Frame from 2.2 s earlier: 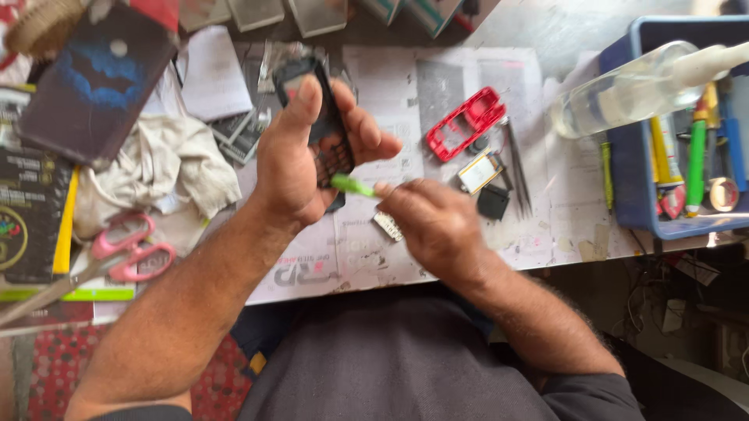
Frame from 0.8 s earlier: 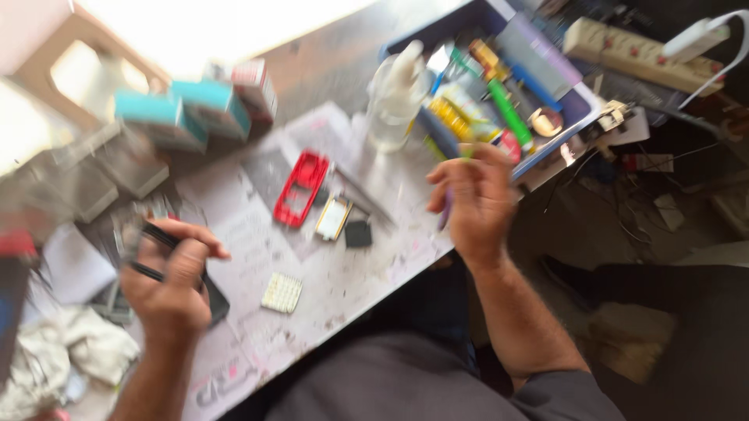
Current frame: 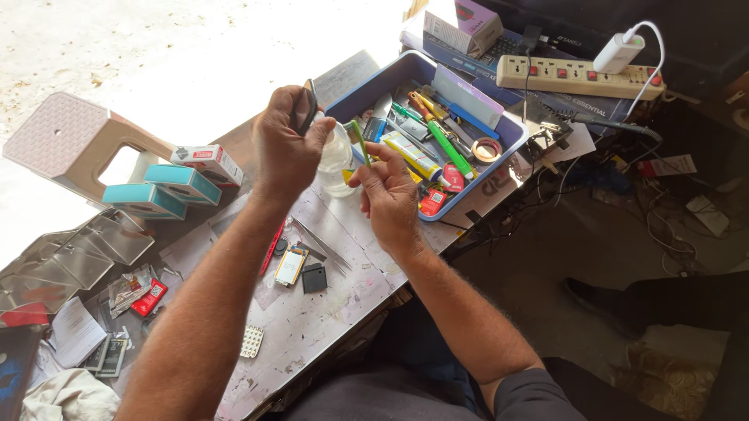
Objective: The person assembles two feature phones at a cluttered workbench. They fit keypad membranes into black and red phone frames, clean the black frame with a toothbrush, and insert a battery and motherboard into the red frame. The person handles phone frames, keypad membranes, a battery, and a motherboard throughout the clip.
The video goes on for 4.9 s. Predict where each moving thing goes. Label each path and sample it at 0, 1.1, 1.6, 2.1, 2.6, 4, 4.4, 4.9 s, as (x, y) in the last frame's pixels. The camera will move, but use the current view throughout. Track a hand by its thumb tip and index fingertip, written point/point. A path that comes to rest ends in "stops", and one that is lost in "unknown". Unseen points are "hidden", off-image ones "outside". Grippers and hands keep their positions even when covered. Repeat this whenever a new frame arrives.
black phone front frame: (307, 108) (291, 111) (208, 308) (181, 330) (179, 330) (175, 323) (187, 312) (194, 321)
green and purple toothbrush: (366, 166) (366, 162) (324, 296) (312, 308) (313, 301) (299, 307) (299, 307) (273, 331)
left hand: (331, 121)/(314, 104) (320, 106)/(314, 107) (174, 282)/(231, 282) (133, 312)/(197, 300) (131, 313)/(194, 301) (138, 307)/(183, 297) (148, 298)/(197, 286) (162, 291)/(209, 291)
right hand: (363, 166)/(363, 146) (360, 172)/(362, 145) (305, 319)/(272, 310) (285, 338)/(248, 332) (287, 334)/(253, 326) (273, 324)/(239, 320) (273, 331)/(244, 324) (246, 360)/(208, 359)

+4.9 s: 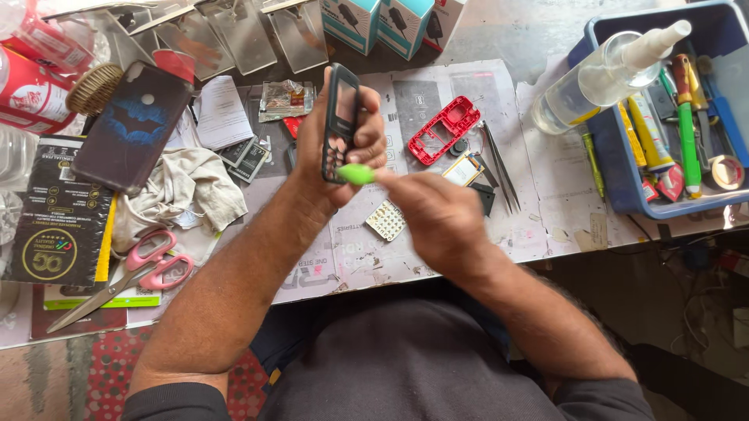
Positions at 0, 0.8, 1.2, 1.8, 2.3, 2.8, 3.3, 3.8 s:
black phone front frame: (339, 124) (336, 122) (377, 125) (369, 118) (364, 120) (351, 121) (359, 132) (375, 120)
green and purple toothbrush: (396, 182) (427, 179) (547, 193) (555, 199) stops
keypad membrane: (386, 221) (386, 221) (386, 221) (386, 221) (386, 221) (386, 219) (403, 180) (378, 154)
left hand: (325, 70)/(372, 101) (320, 67)/(363, 98) (367, 101)/(361, 98) (365, 99)/(359, 103) (367, 92)/(374, 89) (322, 78)/(368, 96) (339, 96)/(384, 108) (356, 106)/(383, 92)
right hand: (395, 194)/(379, 170) (424, 187)/(415, 160) (518, 169)/(522, 158) (394, 153)/(388, 162) (394, 152)/(386, 156) (388, 229)/(388, 203) (426, 180)/(427, 185) (399, 169)/(404, 147)

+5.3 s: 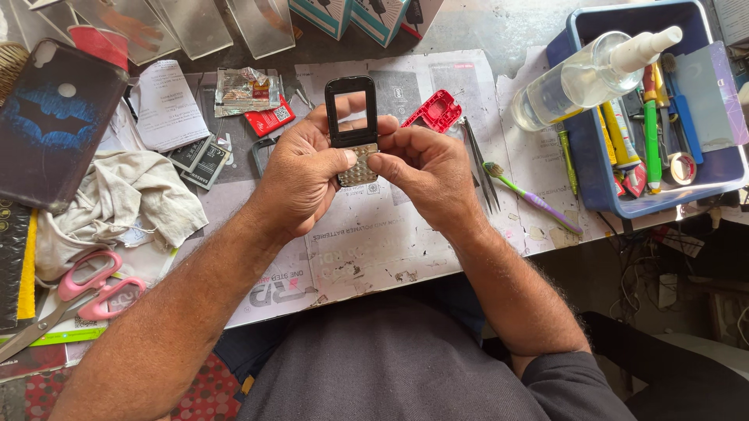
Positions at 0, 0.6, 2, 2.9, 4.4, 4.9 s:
black phone front frame: (353, 131) (357, 134) (366, 114) (362, 128) (360, 175) (353, 172)
keypad membrane: (357, 166) (360, 169) (369, 145) (380, 155) (385, 164) (377, 157)
left hand: (351, 159)/(367, 99) (355, 161)/(372, 101) (368, 155)/(361, 137) (369, 132)/(336, 79) (375, 163)/(371, 156) (378, 166)/(371, 155)
right hand: (376, 160)/(375, 146) (378, 155)/(375, 151) (387, 160)/(382, 140) (396, 162)/(388, 142) (401, 155)/(394, 147) (393, 150)/(392, 138)

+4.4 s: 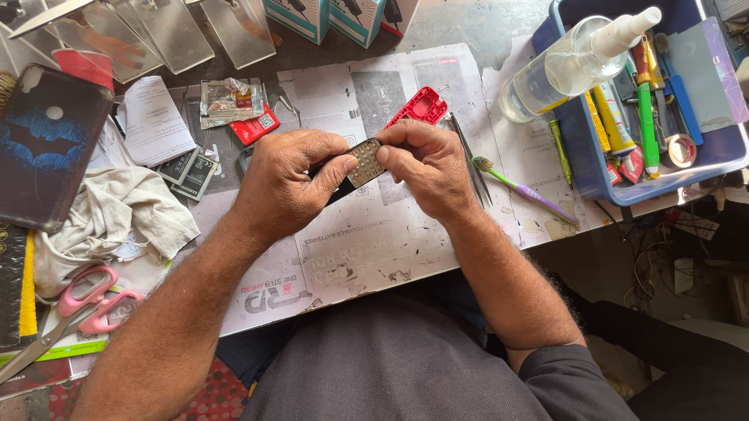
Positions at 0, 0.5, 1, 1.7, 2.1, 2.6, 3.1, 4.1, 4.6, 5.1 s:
black phone front frame: (342, 175) (335, 172) (331, 167) (335, 158) (344, 156) (354, 195) (381, 191) (339, 205) stops
keypad membrane: (364, 163) (356, 156) (351, 156) (354, 148) (368, 147) (377, 201) (402, 208) (342, 229) stops
black phone back cover: (246, 164) (246, 164) (246, 164) (246, 164) (246, 164) (246, 164) (246, 164) (275, 193) (255, 195) (214, 173)
left hand: (354, 162)/(350, 156) (357, 165)/(350, 155) (357, 168)/(351, 155) (353, 166)/(349, 151) (339, 170)/(342, 149) (346, 190)/(359, 164) (289, 119)/(279, 103) (267, 169)/(281, 165) (252, 162)/(264, 170) (360, 214)/(329, 174)
right hand: (382, 153)/(375, 145) (373, 148)/(372, 136) (372, 158)/(367, 148) (375, 150)/(370, 141) (381, 155)/(376, 140) (380, 163)/(344, 169) (396, 189)/(369, 181) (376, 187)/(379, 165) (421, 185)/(441, 141) (415, 149)/(434, 91)

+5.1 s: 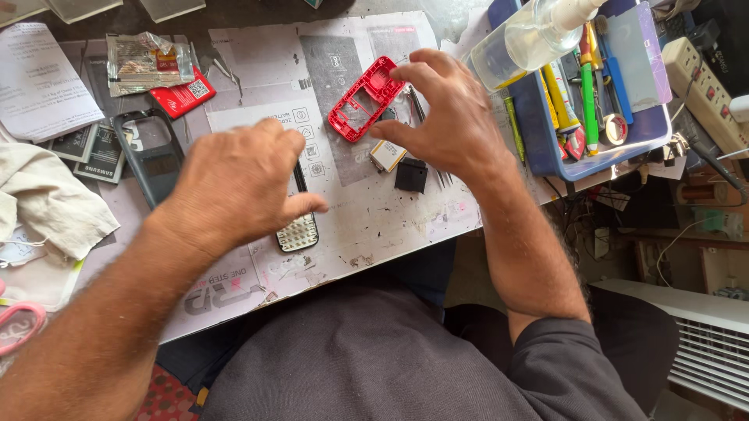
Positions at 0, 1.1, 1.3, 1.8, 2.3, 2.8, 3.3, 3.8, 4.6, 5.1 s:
black phone front frame: (293, 201) (188, 170) (164, 142) stops
keypad membrane: (297, 232) (192, 196) (200, 209) hidden hidden hidden hidden hidden hidden hidden
red phone frame: (366, 98) (316, 181) (313, 188) (314, 181) (307, 137) (301, 133) (315, 145) (308, 163) (324, 136) (319, 142)
left hand: (314, 210)/(276, 164) (221, 166)/(220, 119) (250, 160)/(247, 128) (286, 149)/(277, 130) (285, 138)/(292, 128) (281, 133)/(285, 122) (299, 158)/(295, 137) (299, 215)/(322, 129) (299, 145)/(311, 139) (299, 163)/(310, 148)
right hand: (374, 135)/(396, 69) (320, 238)/(311, 142) (321, 235)/(321, 136) (308, 244)/(319, 125) (323, 213)/(334, 125) (334, 191)/(319, 159) (335, 193)/(323, 168) (337, 209)/(322, 183) (349, 186)/(315, 182) (350, 171)/(327, 171)

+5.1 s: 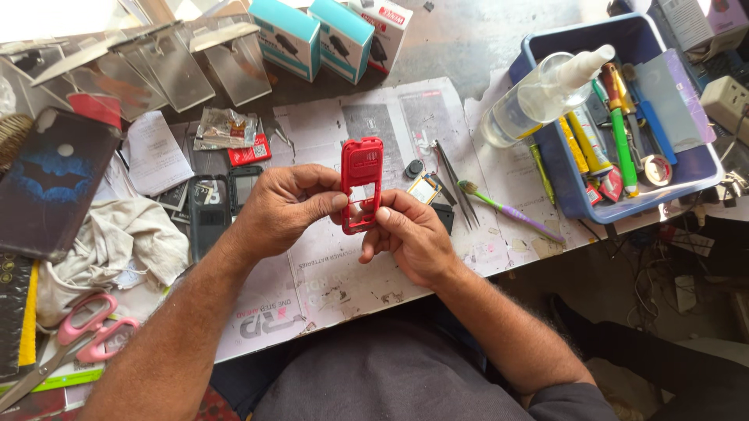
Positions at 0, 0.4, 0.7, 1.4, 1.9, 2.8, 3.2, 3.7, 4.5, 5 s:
red phone frame: (360, 186) (362, 189) (351, 189) (339, 204) (353, 225) stops
left hand: (343, 202)/(352, 191) (343, 207)/(352, 194) (322, 171)/(327, 151) (337, 200)/(308, 173) (356, 228)/(347, 176) (334, 173)/(332, 169) (316, 174)/(320, 171) (321, 167)/(320, 168) (330, 159)/(328, 165) (328, 161)/(327, 164)
right hand: (385, 209)/(367, 209) (385, 211)/(367, 208) (375, 237)/(383, 208) (488, 216)/(493, 192) (459, 174)/(466, 159) (483, 166)/(494, 156) (491, 170)/(501, 162) (448, 218)/(455, 185) (462, 166)/(465, 155) (422, 209)/(436, 166)

